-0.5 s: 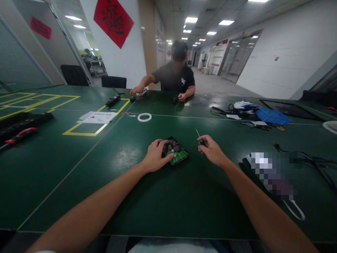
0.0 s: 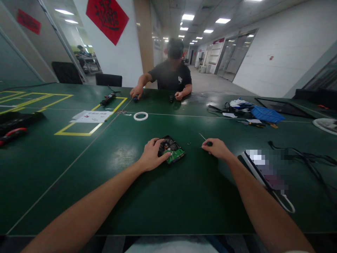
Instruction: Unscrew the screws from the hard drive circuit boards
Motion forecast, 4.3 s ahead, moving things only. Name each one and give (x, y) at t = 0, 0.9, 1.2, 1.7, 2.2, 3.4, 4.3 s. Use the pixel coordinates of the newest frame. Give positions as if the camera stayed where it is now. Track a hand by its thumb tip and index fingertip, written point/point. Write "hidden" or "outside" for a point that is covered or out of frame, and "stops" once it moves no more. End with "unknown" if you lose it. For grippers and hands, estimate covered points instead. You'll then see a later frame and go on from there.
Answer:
dark green-handled screwdriver: (208, 143) (187, 144) (186, 148) (186, 152) (190, 147) (205, 135) (194, 140)
left hand: (169, 153)/(165, 139) (169, 153)/(165, 139) (168, 154)/(165, 139) (164, 149)/(165, 139) (163, 148)/(165, 140) (164, 149)/(166, 140) (166, 150)/(165, 140)
right hand: (204, 147)/(204, 147) (185, 147)/(184, 147) (183, 150)/(182, 151) (183, 152)/(181, 153) (186, 151)/(183, 149) (201, 137)/(206, 127) (191, 144)/(197, 130)

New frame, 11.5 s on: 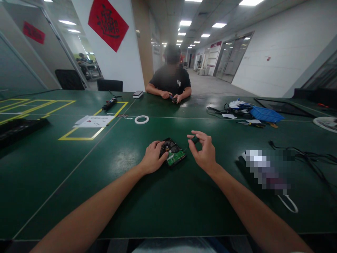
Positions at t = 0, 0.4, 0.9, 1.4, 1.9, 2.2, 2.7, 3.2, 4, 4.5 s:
hard drive with green circuit board: (173, 153) (173, 152) (173, 152) (171, 152) (173, 152) (172, 150) (171, 151) (171, 150) (171, 149) (173, 143)
dark green-handled screwdriver: (194, 141) (192, 139) (191, 140) (193, 140) (194, 141) (192, 138) (194, 140) (193, 140) (202, 144) (202, 147)
left hand: (167, 152)/(166, 142) (167, 152)/(166, 142) (165, 150)/(163, 138) (157, 143)/(157, 139) (167, 152)/(168, 150) (178, 167)/(178, 156) (178, 167)/(180, 157) (177, 167)/(179, 157) (176, 165)/(179, 156) (162, 151)/(170, 147)
right hand: (191, 142)/(195, 134) (189, 143)/(194, 134) (190, 144)/(193, 135) (193, 143)/(196, 134) (191, 144)/(196, 134) (191, 143)/(195, 134) (192, 142)/(196, 135) (189, 142)/(197, 134) (200, 143)/(198, 141) (193, 144)/(192, 145)

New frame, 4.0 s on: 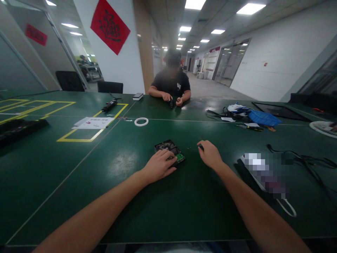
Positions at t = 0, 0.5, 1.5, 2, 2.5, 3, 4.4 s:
hard drive with green circuit board: (171, 151) (173, 145) (167, 148) (177, 161) (183, 166) (183, 166) (179, 165)
dark green-handled screwdriver: (201, 147) (201, 149) (196, 148) (199, 148) (201, 146) (204, 149) (192, 158)
left hand: (175, 168)/(178, 159) (161, 154)/(169, 150) (161, 160)/(162, 146) (165, 175)/(172, 158) (170, 179)/(179, 162) stops
right hand: (199, 145)/(197, 143) (192, 147)/(191, 147) (188, 148)/(187, 148) (191, 146)/(190, 145) (198, 143)/(198, 143) (200, 148)/(200, 149) (185, 160)/(184, 158)

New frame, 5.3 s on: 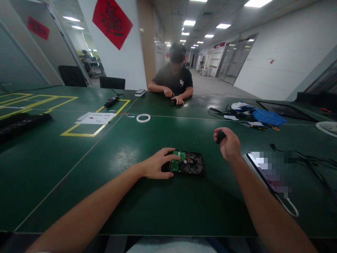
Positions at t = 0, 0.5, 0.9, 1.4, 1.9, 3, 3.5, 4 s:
dark green-handled screwdriver: (220, 136) (212, 140) (212, 139) (200, 142) (198, 144) (197, 144) (196, 144) (194, 143)
right hand: (223, 128)/(216, 131) (214, 132)/(206, 138) (215, 131)/(207, 136) (208, 133)/(198, 137) (205, 135)/(197, 138) (203, 136)/(194, 136) (203, 135)/(195, 139) (201, 136)/(193, 136)

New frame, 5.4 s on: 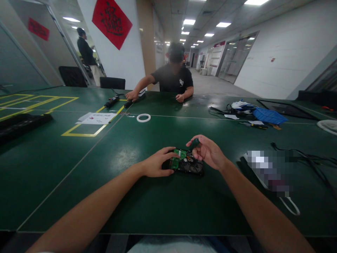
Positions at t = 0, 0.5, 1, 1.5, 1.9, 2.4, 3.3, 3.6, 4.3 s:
left hand: (172, 173)/(180, 156) (174, 168)/(180, 157) (173, 163)/(180, 157) (173, 162)/(179, 158) (174, 171)/(179, 158) (172, 174)/(179, 159) stops

